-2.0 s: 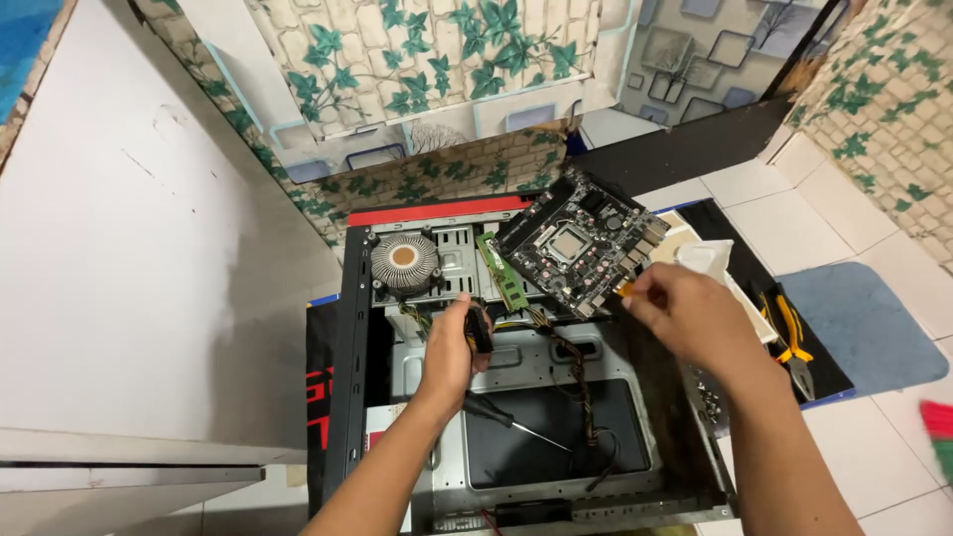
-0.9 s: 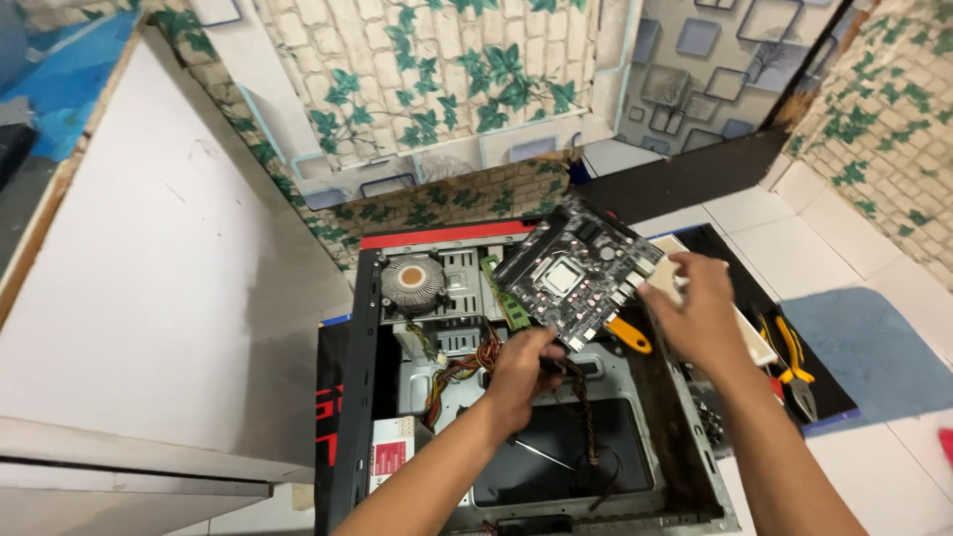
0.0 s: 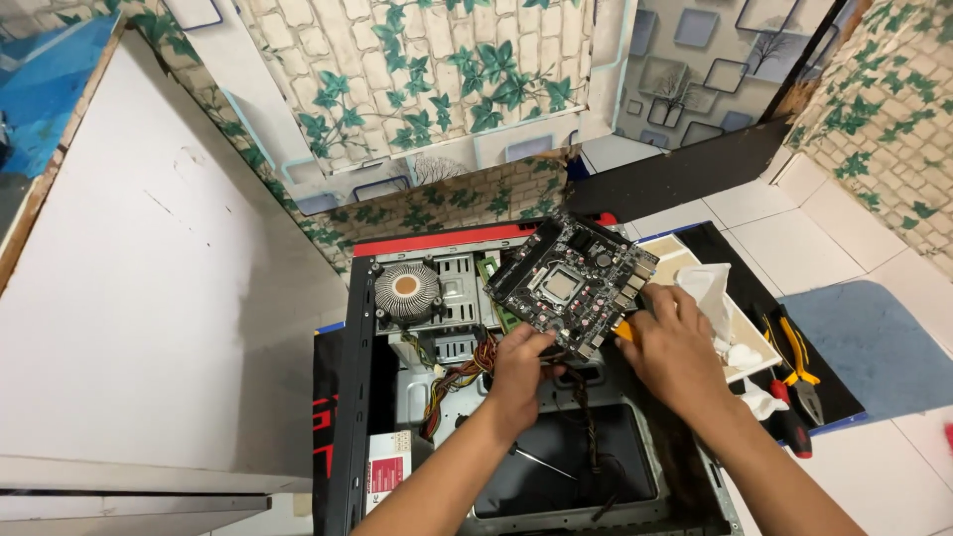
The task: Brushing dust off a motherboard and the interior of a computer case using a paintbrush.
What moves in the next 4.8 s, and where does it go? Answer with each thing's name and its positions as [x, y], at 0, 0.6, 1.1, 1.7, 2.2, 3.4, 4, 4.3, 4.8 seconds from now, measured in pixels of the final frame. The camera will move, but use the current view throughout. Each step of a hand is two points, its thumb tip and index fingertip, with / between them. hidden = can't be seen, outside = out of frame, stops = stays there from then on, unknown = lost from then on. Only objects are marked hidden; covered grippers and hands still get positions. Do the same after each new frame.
black motherboard: [573, 283] [574, 280] [574, 278] [573, 279] [572, 275] [586, 276] [601, 252] stops
paintbrush with orange handle: [624, 331] [620, 340] [717, 439] [691, 191] [647, 196] [692, 217] [713, 221] stops
left hand: [553, 329]/[546, 347] [553, 322]/[555, 328] [555, 324]/[556, 335] [554, 329]/[558, 337] [554, 328]/[553, 324] [539, 314]/[533, 303] [539, 321]/[546, 307] [540, 331]/[552, 318] [540, 335]/[551, 323]
right hand: [621, 346]/[634, 331] [650, 397]/[676, 393] [808, 493]/[811, 502] [651, 235]/[674, 247] [638, 259]/[652, 246] [648, 265]/[675, 259] [666, 253]/[689, 256] stops

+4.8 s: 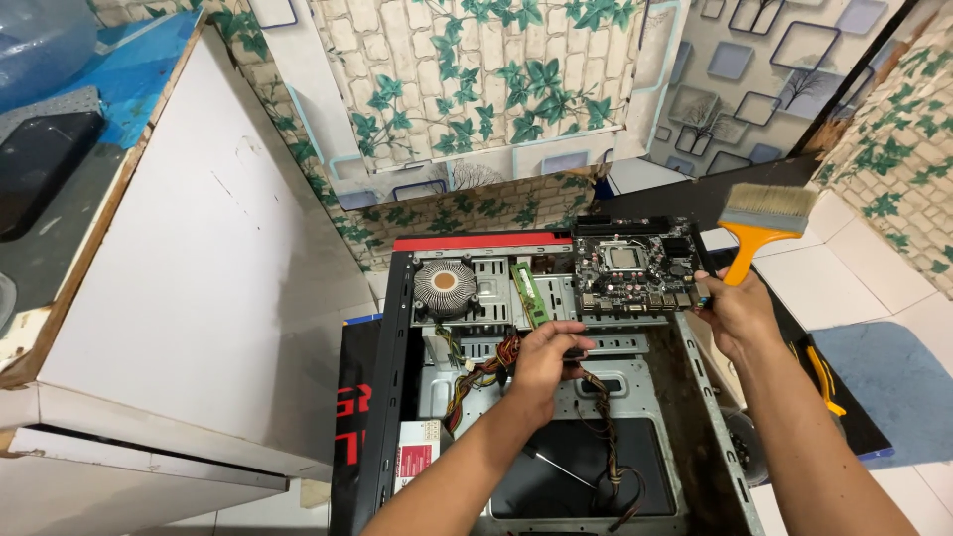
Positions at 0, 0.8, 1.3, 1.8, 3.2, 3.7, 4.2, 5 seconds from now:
paintbrush with orange handle: [753, 238] [746, 246] [876, 233] [625, 192] [587, 307] [597, 313] [623, 304] [616, 306]
power cable bundle with black connector: [570, 357] [573, 357] [573, 360] [544, 345] [507, 322] [519, 330] stops
left hand: [572, 340]/[583, 330] [574, 340]/[587, 333] [565, 353]/[591, 348] [546, 353]/[554, 344] [524, 337]/[526, 320] [527, 345]/[539, 334] [528, 339]/[538, 327] [530, 343]/[532, 339]
right hand: [695, 268]/[720, 272] [699, 276]/[715, 282] [792, 277]/[806, 277] [674, 245]/[668, 223] [590, 298]/[616, 294] [551, 323]/[564, 307] [574, 297]/[595, 292] [573, 295]/[588, 291]

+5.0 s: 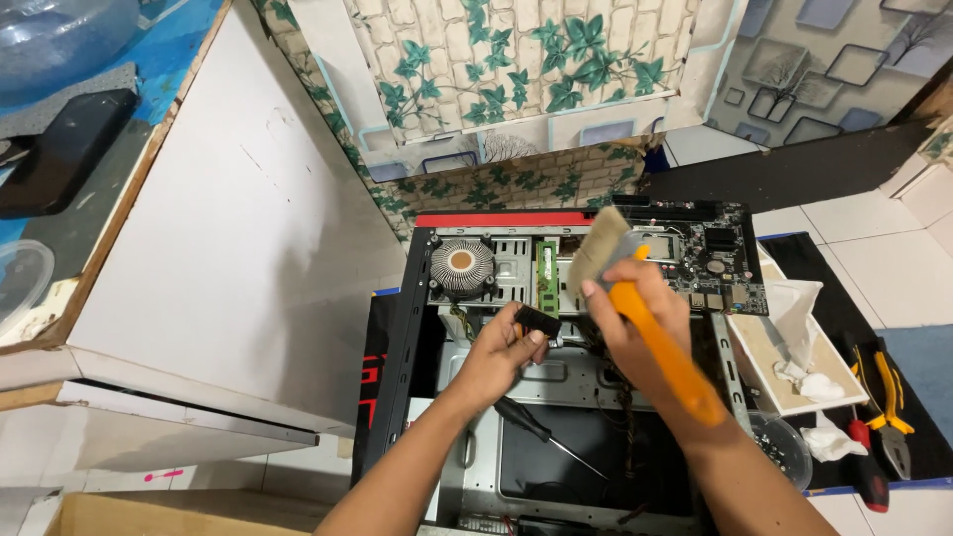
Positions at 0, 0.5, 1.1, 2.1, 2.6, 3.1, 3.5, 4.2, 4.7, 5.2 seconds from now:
paintbrush with orange handle: [633, 302] [630, 305] [644, 292] [643, 289] [636, 289] [612, 308] [627, 293] [606, 309] stops
power cable bundle with black connector: [538, 320] [534, 317] [540, 319] [550, 329] [546, 335] [528, 329] [538, 335] [530, 333] [521, 341] [520, 337]
left hand: [542, 332]/[545, 328] [542, 328]/[542, 326] [547, 333]/[548, 329] [554, 342]/[563, 330] [531, 322]/[551, 341] [517, 316]/[529, 334] [528, 319]/[540, 341] [521, 319]/[531, 340] stops
right hand: [587, 288]/[602, 285] [581, 294]/[596, 284] [600, 279]/[616, 261] [599, 276]/[626, 249] [594, 288]/[606, 268] [576, 319]/[583, 299] [581, 292]/[598, 270] [569, 320]/[579, 310] [567, 318]/[579, 313] [566, 321]/[581, 322]

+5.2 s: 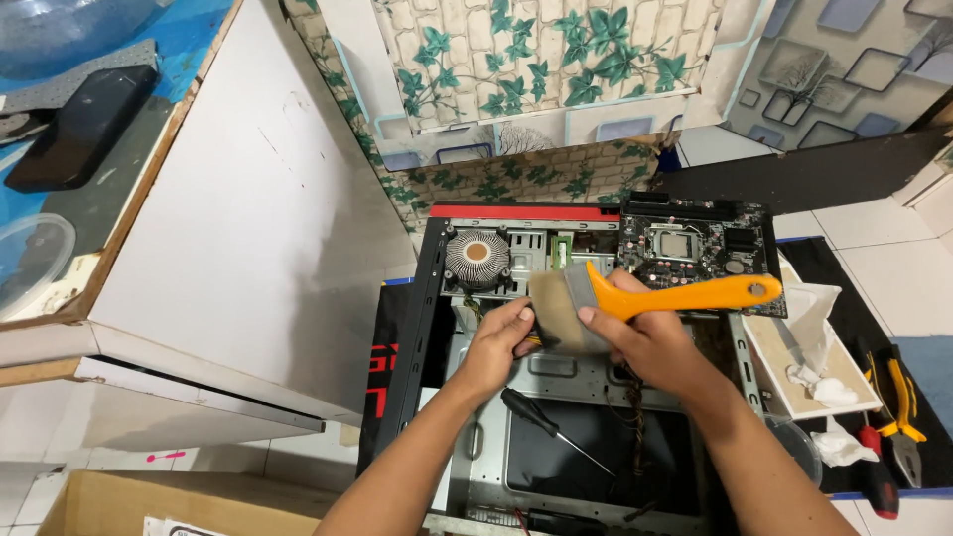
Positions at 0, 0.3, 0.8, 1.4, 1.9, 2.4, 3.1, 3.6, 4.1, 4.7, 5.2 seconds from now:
paintbrush with orange handle: [622, 304] [643, 294] [644, 296] [667, 277] [621, 282] [617, 285] [649, 281] [625, 292] [625, 301] stops
power cable bundle with black connector: [533, 332] [540, 323] [545, 324] [560, 330] [536, 340] [534, 338] [541, 322] [533, 320] [528, 313] [519, 305] [518, 304]
left hand: [533, 309]/[547, 326] [532, 307]/[546, 328] [532, 306]/[548, 328] [567, 346]/[563, 333] [550, 343]/[552, 342] [547, 342]/[551, 341] [556, 333]/[547, 321] [545, 326]/[544, 316] [546, 324]/[536, 313] [540, 319]/[532, 311] [531, 321]/[524, 314]
right hand: [582, 317]/[596, 318] [601, 293]/[607, 296] [598, 298]/[600, 288] [605, 278]/[626, 270] [587, 311]/[603, 324] [589, 321]/[591, 322] [595, 302]/[605, 298] [576, 320]/[588, 308] [580, 338]/[583, 314] [594, 341]/[584, 311] [593, 338]/[575, 305]

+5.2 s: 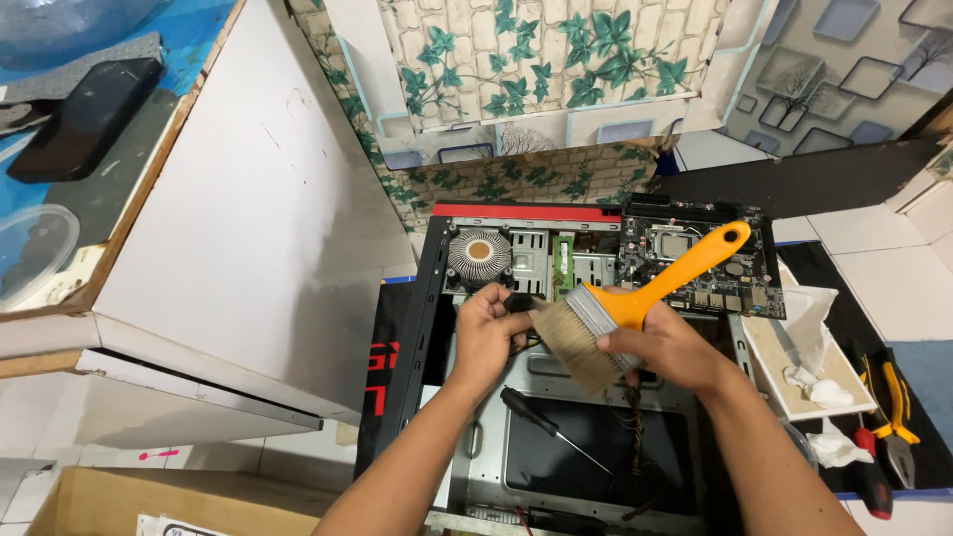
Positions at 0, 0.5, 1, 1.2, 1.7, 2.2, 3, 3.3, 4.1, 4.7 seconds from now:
paintbrush with orange handle: [628, 307] [663, 280] [644, 260] [621, 267] [660, 260] [670, 250] [593, 282] [592, 289] [605, 292] [637, 254]
power cable bundle with black connector: [520, 302] [531, 309] [538, 319] [536, 321] [526, 307] [554, 314] [563, 347] [563, 347] [563, 334] [561, 332]
left hand: [532, 320]/[526, 313] [543, 325]/[532, 316] [553, 333]/[544, 316] [554, 335]/[544, 318] [529, 319]/[525, 302] [555, 337]/[565, 298] [578, 369]/[548, 325] [578, 370]/[546, 325] [577, 359]/[543, 320] [581, 362]/[554, 316]
right hand: [595, 337]/[577, 304] [614, 297]/[615, 278] [612, 282]/[616, 299] [595, 298]/[602, 313] [631, 289]/[632, 298] [616, 281]/[637, 264] [591, 314]/[588, 292] [587, 322]/[580, 301] [606, 308]/[595, 280] [606, 296]/[615, 276]

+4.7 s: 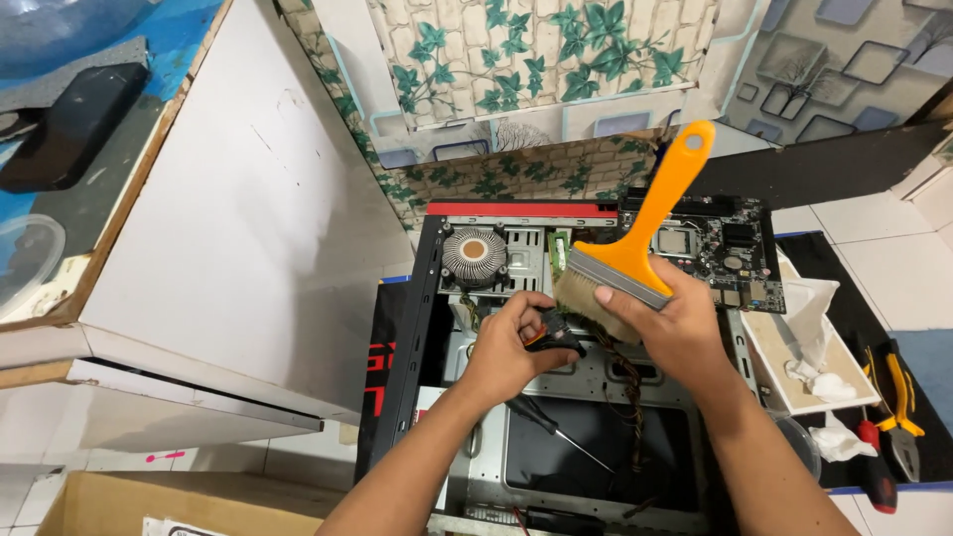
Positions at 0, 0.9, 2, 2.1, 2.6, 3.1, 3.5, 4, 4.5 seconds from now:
paintbrush with orange handle: [631, 250] [630, 251] [643, 262] [646, 266] [627, 280] [619, 300] [619, 297] [626, 296] [595, 311]
power cable bundle with black connector: [557, 331] [546, 326] [538, 324] [535, 321] [521, 312] [512, 309] stops
left hand: [577, 361]/[550, 314] [566, 357]/[551, 311] [529, 346]/[559, 309] [530, 343]/[554, 305] [516, 314]/[545, 286] [504, 308]/[539, 283] [500, 304]/[536, 286] [504, 304]/[535, 289] [510, 309]/[545, 288]
right hand: [600, 294]/[609, 273] [602, 302]/[602, 282] [609, 296]/[617, 276] [608, 302]/[609, 279] [596, 316]/[598, 299] [576, 327]/[596, 321] [577, 321]/[596, 318] [584, 312]/[608, 315] [568, 336]/[584, 336]

